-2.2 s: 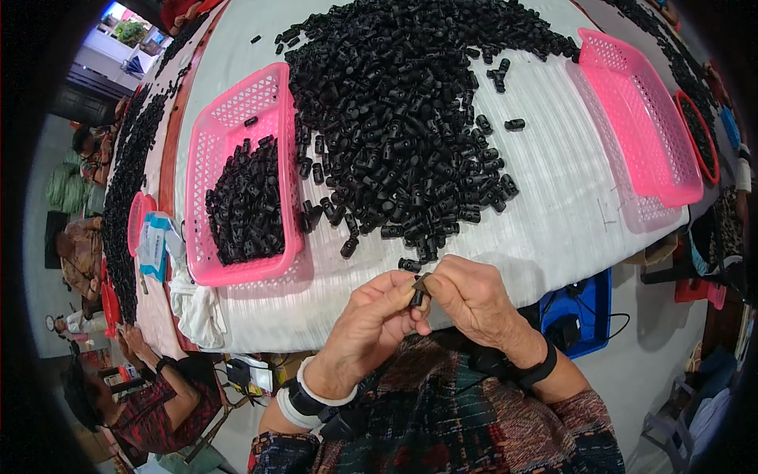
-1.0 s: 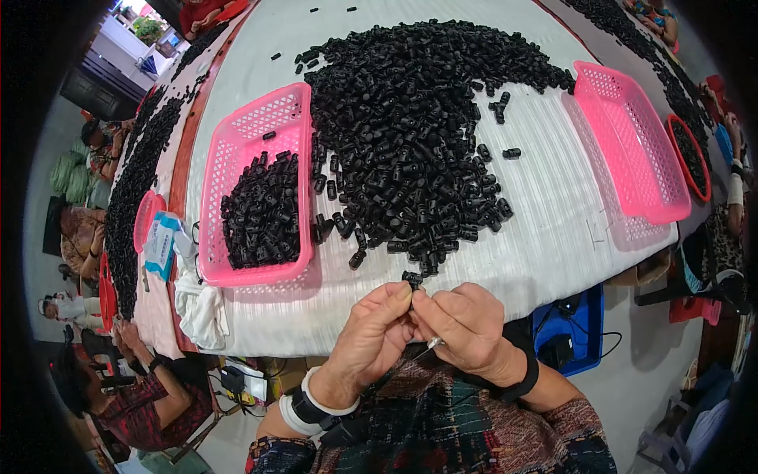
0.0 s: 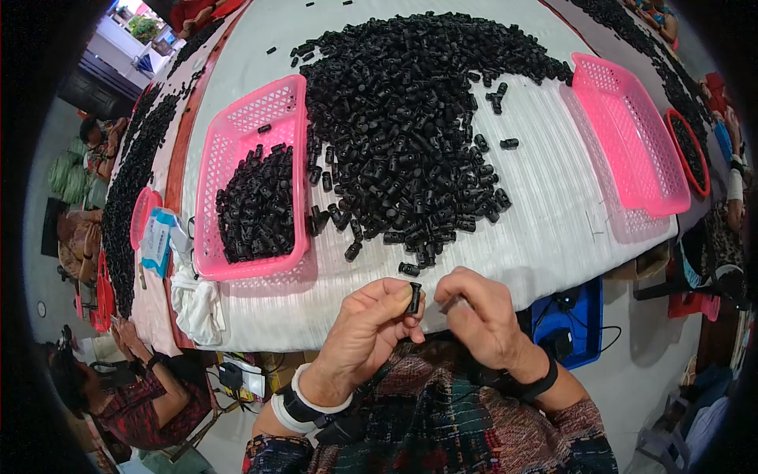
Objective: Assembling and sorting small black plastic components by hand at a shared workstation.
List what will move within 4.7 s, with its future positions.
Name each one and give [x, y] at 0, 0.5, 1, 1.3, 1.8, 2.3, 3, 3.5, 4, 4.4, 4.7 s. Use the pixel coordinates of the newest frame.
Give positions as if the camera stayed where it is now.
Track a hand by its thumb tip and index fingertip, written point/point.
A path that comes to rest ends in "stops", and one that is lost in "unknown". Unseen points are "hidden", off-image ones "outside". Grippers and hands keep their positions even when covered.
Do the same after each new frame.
small metal trimming blade: [444, 306] [423, 293] [426, 293] [437, 284] [428, 340] [438, 324] [419, 292] [417, 293] [412, 296] [441, 326] [435, 333]
right hand: [440, 305]/[437, 299] [429, 291]/[434, 297] [437, 287]/[440, 295] [443, 284]/[444, 291] [418, 312]/[424, 289] [422, 319]/[429, 307] [425, 291]/[431, 297] [424, 291]/[434, 300] [423, 294]/[430, 301] [422, 309]/[431, 279] [421, 313]/[419, 296]

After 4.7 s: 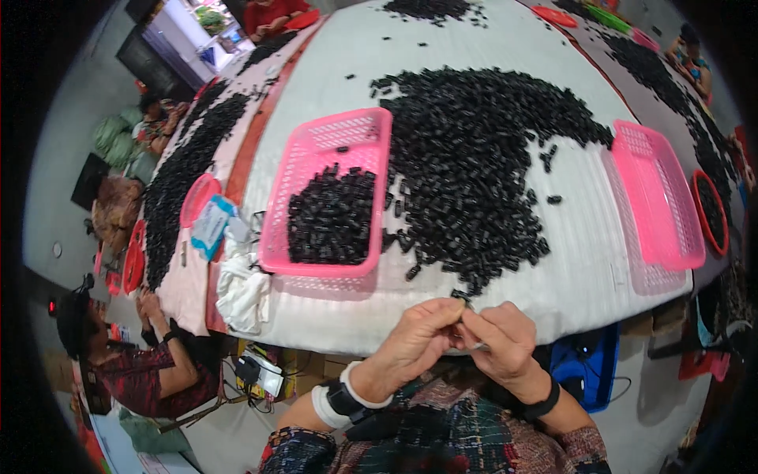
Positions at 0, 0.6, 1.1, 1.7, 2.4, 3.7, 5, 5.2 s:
small metal trimming blade: [476, 347] [501, 333] [476, 307] [458, 303] [480, 326] [471, 292] [468, 296] [467, 297]
small black plastic cylinder: [463, 310] [470, 329] [315, 217] hidden hidden hidden hidden hidden
left hand: [455, 303]/[466, 310] [461, 328]/[471, 335] [305, 218]/[309, 212] [438, 302]/[443, 299] [454, 291]/[465, 292] [458, 291]/[470, 296] [456, 296]/[466, 301] [453, 295]/[464, 301]
right hand: [466, 331]/[470, 313] [466, 338]/[470, 328] [475, 316]/[480, 303] [461, 315]/[471, 294] [464, 308]/[473, 289] [479, 290]/[474, 298] [475, 294]/[473, 303] [474, 296]/[473, 302]

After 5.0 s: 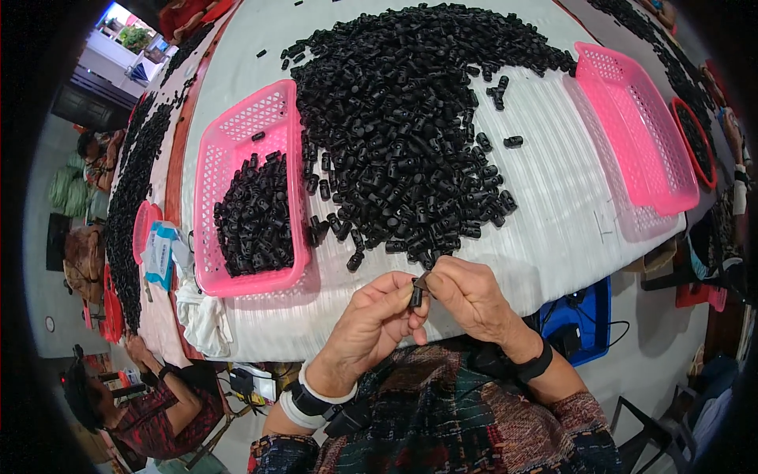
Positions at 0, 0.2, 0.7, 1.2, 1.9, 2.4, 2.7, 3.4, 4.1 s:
small metal trimming blade: [422, 282] [421, 283] [419, 285] [421, 307] [424, 342] [428, 362] [426, 359] [413, 310] [416, 306]
small black plastic cylinder: [416, 296] [415, 297] [417, 298] [415, 287] [407, 293] [410, 303] [408, 303] [412, 322] [416, 312]
left hand: [406, 286]/[420, 289] [402, 285]/[419, 288] [407, 290]/[418, 289] [403, 281]/[417, 284] [393, 289]/[409, 302] [394, 300]/[415, 307] [395, 302]/[412, 309] [395, 313]/[413, 316] [406, 301]/[421, 303]
right hand: [429, 280]/[431, 288] [428, 282]/[431, 287] [425, 284]/[431, 289] [427, 292]/[433, 291] [410, 312]/[414, 295] [415, 327]/[417, 315] [417, 327]/[419, 308] [420, 310]/[430, 313] [423, 303]/[437, 310]

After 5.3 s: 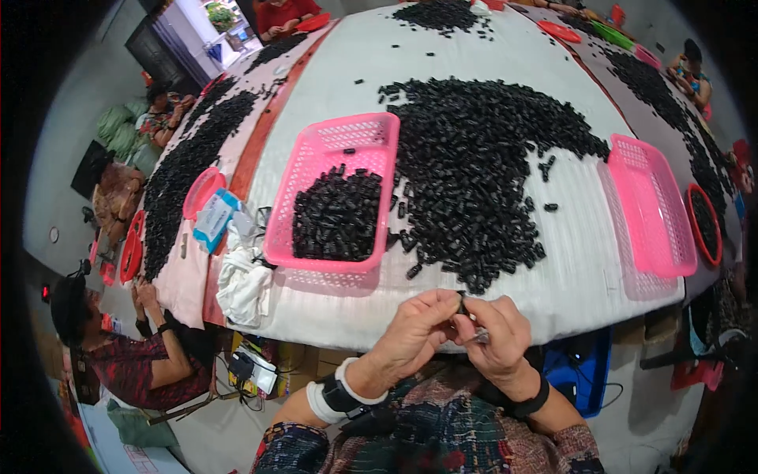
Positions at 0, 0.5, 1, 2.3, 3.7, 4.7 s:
small metal trimming blade: [475, 338] [475, 342] [467, 312] [472, 346] [481, 331] [470, 327]
small black plastic cylinder: [462, 303] [457, 307] [465, 322] [406, 272] hidden hidden
small black plastic cylinder: [415, 271] [415, 271] [415, 271] [415, 271] [450, 292] [467, 297]
left hand: [451, 297]/[466, 305] [447, 299]/[457, 305] [454, 314]/[465, 317] [397, 269]/[408, 275] [446, 284]/[452, 290] [462, 294]/[467, 299]
right hand: [459, 318]/[471, 301] [461, 333]/[474, 320] [473, 313]/[476, 322] [467, 325]/[470, 319] [471, 324]/[480, 303] [468, 322]/[478, 289]

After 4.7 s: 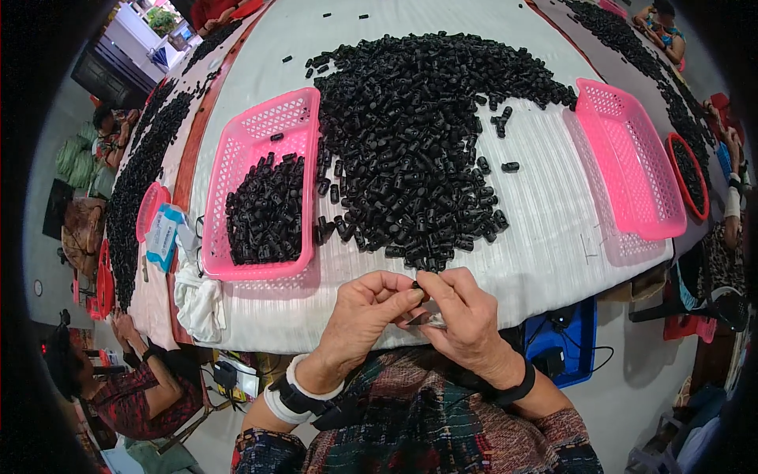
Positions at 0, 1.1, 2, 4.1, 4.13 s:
small metal trimming blade: [424, 321] [432, 349] [435, 321] [412, 298] [412, 298]
small black plastic cylinder: [416, 288] [417, 295] [411, 298] [409, 307] [409, 306]
right hand: [423, 314]/[426, 279] [420, 314]/[426, 294] [428, 316]/[433, 311] [419, 296]/[426, 303] [419, 295]/[427, 303]

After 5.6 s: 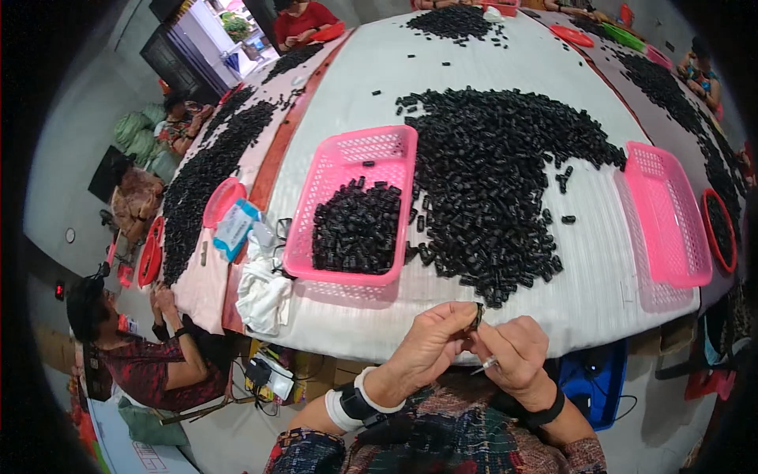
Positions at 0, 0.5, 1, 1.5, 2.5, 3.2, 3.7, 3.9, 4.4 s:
small metal trimming blade: [482, 369] [504, 345] [505, 339] [507, 343] [491, 363] [507, 337] [503, 345] [493, 354] [495, 357]
small black plastic cylinder: [469, 280] [469, 280] [460, 278] [480, 293] [489, 314] stops
left hand: [465, 306]/[475, 316] [327, 225]/[327, 221] [459, 273]/[459, 275] [477, 302]/[474, 303] [476, 312]/[486, 320] [469, 309]/[490, 319] [471, 311]/[489, 316] stops
right hand: [482, 339]/[484, 327] [506, 327]/[510, 323] [510, 335]/[514, 328] [502, 329]/[512, 317] [483, 338]/[494, 321] [476, 336]/[485, 300] [477, 333]/[489, 305] [479, 334]/[489, 309] [481, 335]/[493, 314]

